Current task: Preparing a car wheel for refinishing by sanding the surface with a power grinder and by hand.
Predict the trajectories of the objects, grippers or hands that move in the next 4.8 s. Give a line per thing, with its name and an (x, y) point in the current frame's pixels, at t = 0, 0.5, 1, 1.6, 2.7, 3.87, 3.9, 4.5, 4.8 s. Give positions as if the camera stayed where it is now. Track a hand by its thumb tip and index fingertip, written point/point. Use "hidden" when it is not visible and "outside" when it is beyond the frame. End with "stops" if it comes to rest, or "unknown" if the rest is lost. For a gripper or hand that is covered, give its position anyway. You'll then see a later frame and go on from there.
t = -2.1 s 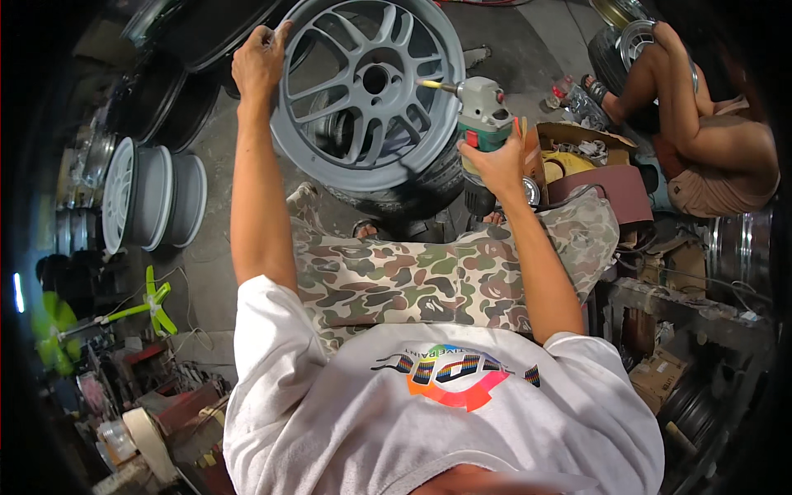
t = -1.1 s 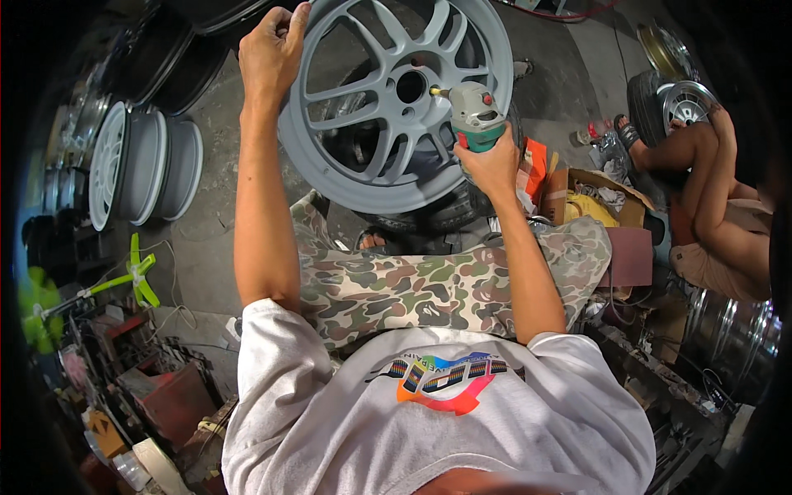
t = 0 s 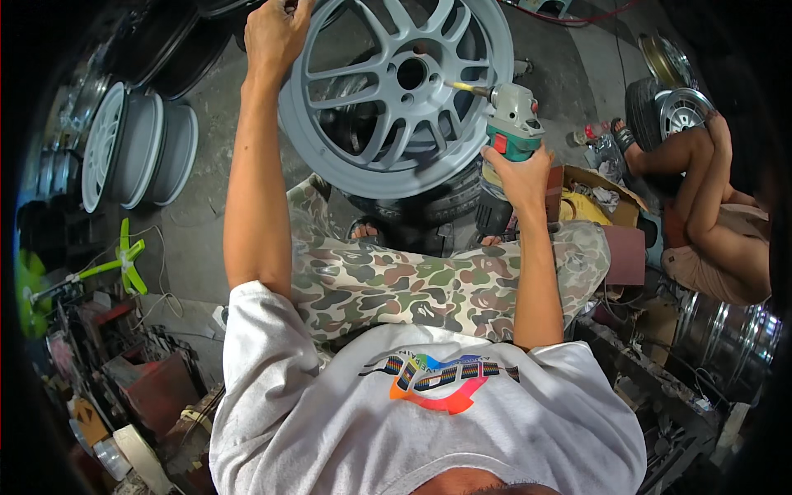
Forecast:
green and gray power grinder: (512, 139) (480, 142) (471, 141) (463, 141) (478, 131) (468, 129) (468, 128) (466, 125) (464, 123)
left hand: outside/(296, 8) outside/(302, 7) outside/(311, 5) outside/(308, 3) outside/(303, 6) outside/(309, 6) stops
right hand: (484, 149)/(511, 132) (460, 159)/(488, 133) (449, 158)/(481, 133) (442, 157)/(474, 133) (453, 145)/(483, 119) (443, 140)/(470, 117) stops

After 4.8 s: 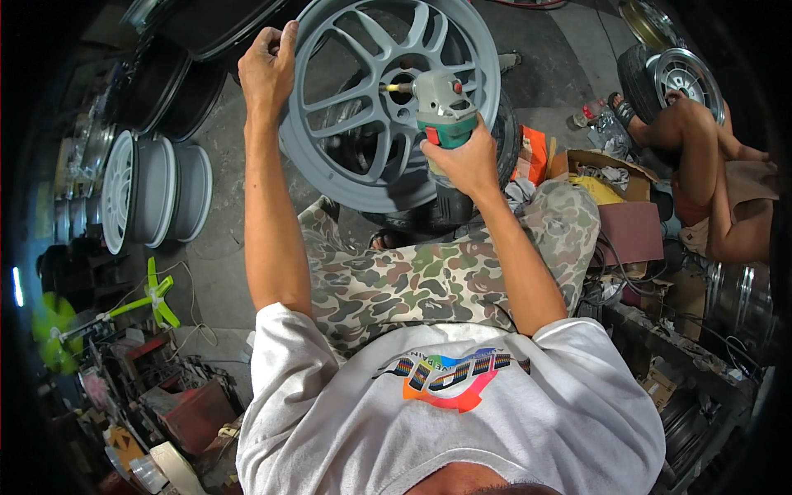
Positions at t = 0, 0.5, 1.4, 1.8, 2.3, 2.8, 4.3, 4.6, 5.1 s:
gray twin-spoke alloy wheel: (392, 99) (396, 98) (376, 90) (390, 97) (398, 101) (396, 100) (351, 90) (363, 92) (386, 94)
green and gray power grinder: (447, 125) (449, 124) (471, 126) (451, 122) (442, 118) (448, 119) (532, 148) (527, 145) (504, 141)
left hand: (297, 26)/(285, 44) (303, 24)/(290, 44) (257, 43)/(249, 63) (274, 44)/(266, 63) (291, 42)/(282, 64) (291, 42)/(282, 60) (304, 98)/(238, 57) (327, 99)/(264, 52) (297, 61)/(258, 43)
right hand: (426, 145)/(454, 118) (425, 139)/(454, 114) (448, 144)/(472, 120) (431, 143)/(457, 113) (424, 139)/(451, 113) (428, 139)/(457, 111) (506, 157)/(533, 138) (503, 154)/(527, 134) (481, 154)/(502, 132)

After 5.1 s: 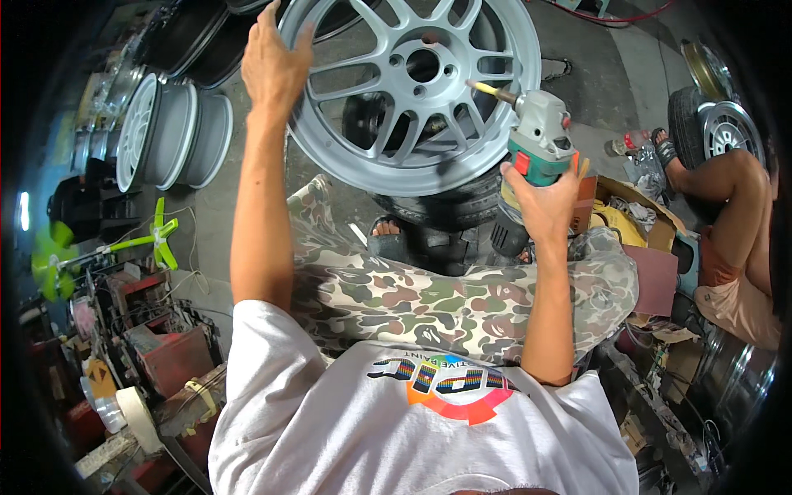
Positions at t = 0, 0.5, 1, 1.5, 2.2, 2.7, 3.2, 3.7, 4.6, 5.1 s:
gray twin-spoke alloy wheel: (416, 77) (429, 91) (438, 97) (435, 93) (421, 85) stops
green and gray power grinder: (536, 155) (525, 141) (522, 133) (526, 138) (523, 147) (505, 154) stops
left hand: (323, 27)/(284, 3) (328, 20)/(319, 15) (348, 28)/(331, 12) (333, 26)/(316, 15) (313, 19)/(308, 10) stops
right hand: (507, 164)/(536, 144) (498, 151)/(533, 136) (494, 141)/(522, 130) (497, 147)/(526, 133) (498, 154)/(523, 138) (478, 169)/(506, 144) stops

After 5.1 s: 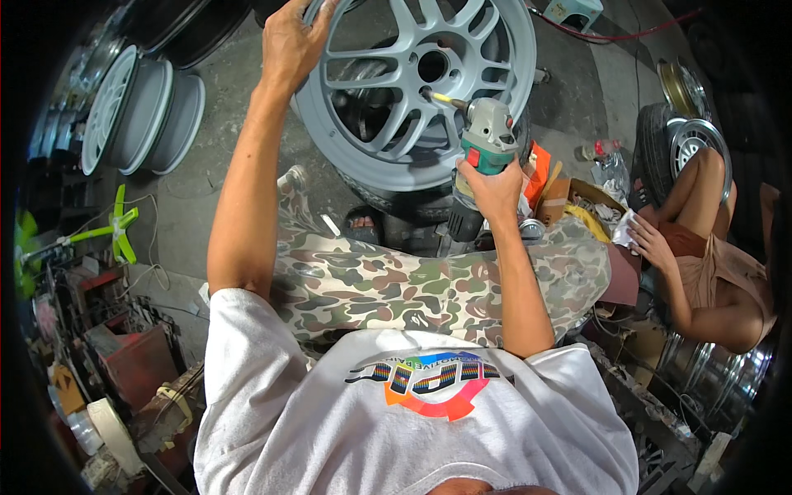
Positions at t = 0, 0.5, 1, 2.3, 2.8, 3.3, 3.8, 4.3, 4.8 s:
green and gray power grinder: (486, 152) (490, 148) (485, 153) (472, 149) (472, 150) (482, 147) (465, 142) (481, 146) (501, 140)
right hand: (460, 163)/(488, 143) (463, 159)/(492, 137) (458, 163)/(487, 143) (451, 161)/(499, 131) (450, 161)/(500, 130) (460, 157)/(507, 126) (444, 155)/(490, 120) (458, 152)/(503, 130) (475, 145)/(522, 118)

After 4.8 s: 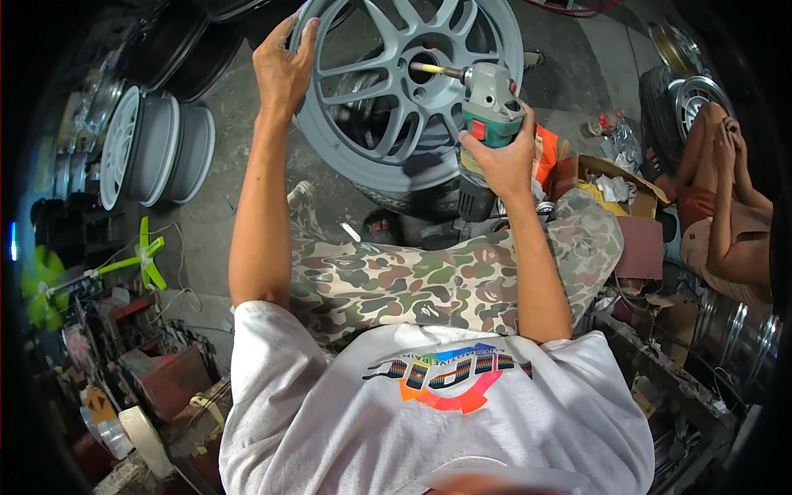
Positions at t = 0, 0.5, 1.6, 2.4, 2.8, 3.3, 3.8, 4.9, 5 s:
gray twin-spoke alloy wheel: (412, 78) (419, 79) (417, 80) (420, 80) (419, 80) (424, 82) (397, 71) (412, 79) (415, 82)
green and gray power grinder: (490, 125) (473, 121) (476, 115) (478, 122) (476, 122) (478, 118) (509, 126) (492, 119) (490, 119)
left hand: (317, 24)/(305, 11) (323, 23)/(310, 12) (322, 24)/(309, 11) (325, 24)/(312, 11) (326, 23)/(312, 11) (330, 23)/(316, 12) (283, 23)/(271, 20) (306, 27)/(289, 23) (312, 29)/(295, 26)
right hand: (465, 134)/(508, 99) (448, 132)/(494, 95) (457, 127)/(499, 89) (453, 133)/(497, 97) (454, 131)/(497, 97) (453, 125)/(492, 102) (482, 134)/(527, 107) (470, 130)/(514, 97) (469, 128)/(512, 99)

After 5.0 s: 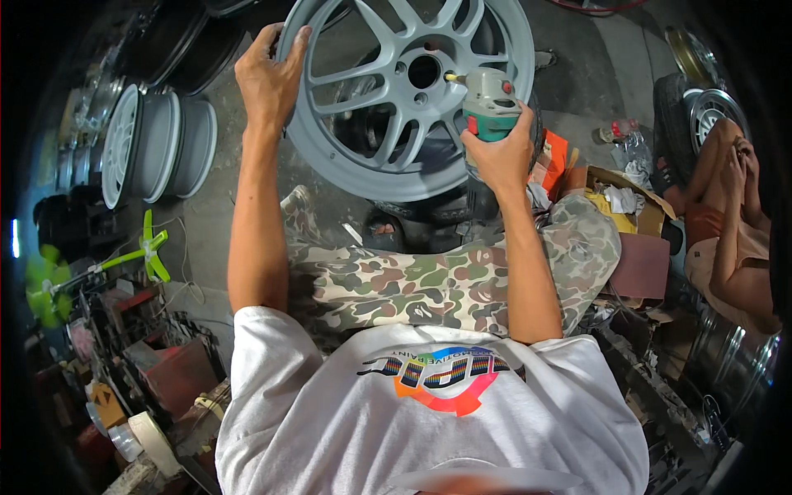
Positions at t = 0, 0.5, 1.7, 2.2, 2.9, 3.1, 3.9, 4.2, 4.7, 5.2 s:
gray twin-spoke alloy wheel: (413, 83) (418, 83) (411, 81) (387, 72) (394, 74) (407, 69) (447, 67) (442, 87) (452, 67) (452, 67)
green and gray power grinder: (491, 121) (493, 138) (497, 152) (515, 153) (582, 148) (596, 172) (627, 349) (596, 357) hidden hidden
left hand: (307, 30)/(291, 26) (301, 22)/(300, 31) (296, 19)/(300, 29) (257, 55)/(267, 65) (281, 74)/(286, 77) (304, 73)/(300, 98) (373, 81)/(354, 99) (333, 104)/(324, 118) (305, 208)/(302, 219) (343, 239)/(335, 237)
right hand: (469, 131)/(515, 101) (471, 154)/(514, 114) (473, 167)/(515, 127) (489, 159)/(527, 131) (597, 146)/(586, 134) (636, 157)/(617, 139) (624, 346)/(625, 333) (589, 360)/(585, 354) (590, 355)/(585, 348) (580, 365)/(569, 372)

